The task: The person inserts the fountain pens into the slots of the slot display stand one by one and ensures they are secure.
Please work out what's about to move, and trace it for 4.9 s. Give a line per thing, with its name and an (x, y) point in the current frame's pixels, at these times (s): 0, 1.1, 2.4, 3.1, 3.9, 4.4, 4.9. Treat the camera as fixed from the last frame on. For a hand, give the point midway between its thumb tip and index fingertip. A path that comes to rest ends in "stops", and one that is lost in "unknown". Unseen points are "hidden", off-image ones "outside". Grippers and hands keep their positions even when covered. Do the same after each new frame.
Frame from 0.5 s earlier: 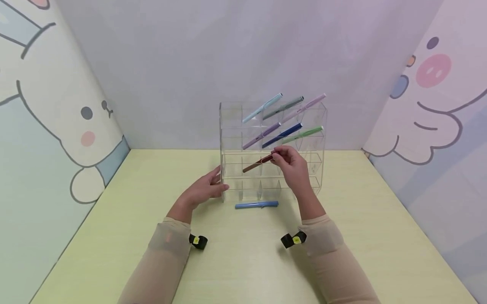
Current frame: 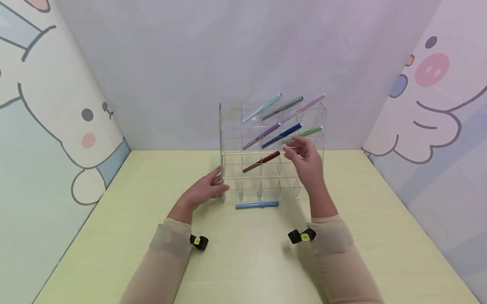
sky blue fountain pen: (257, 205) (257, 205) (260, 203) (289, 188) (304, 160) (303, 154) (284, 160)
right hand: (290, 144) (278, 200) (274, 208) (296, 174) (324, 149) (324, 146) (300, 155)

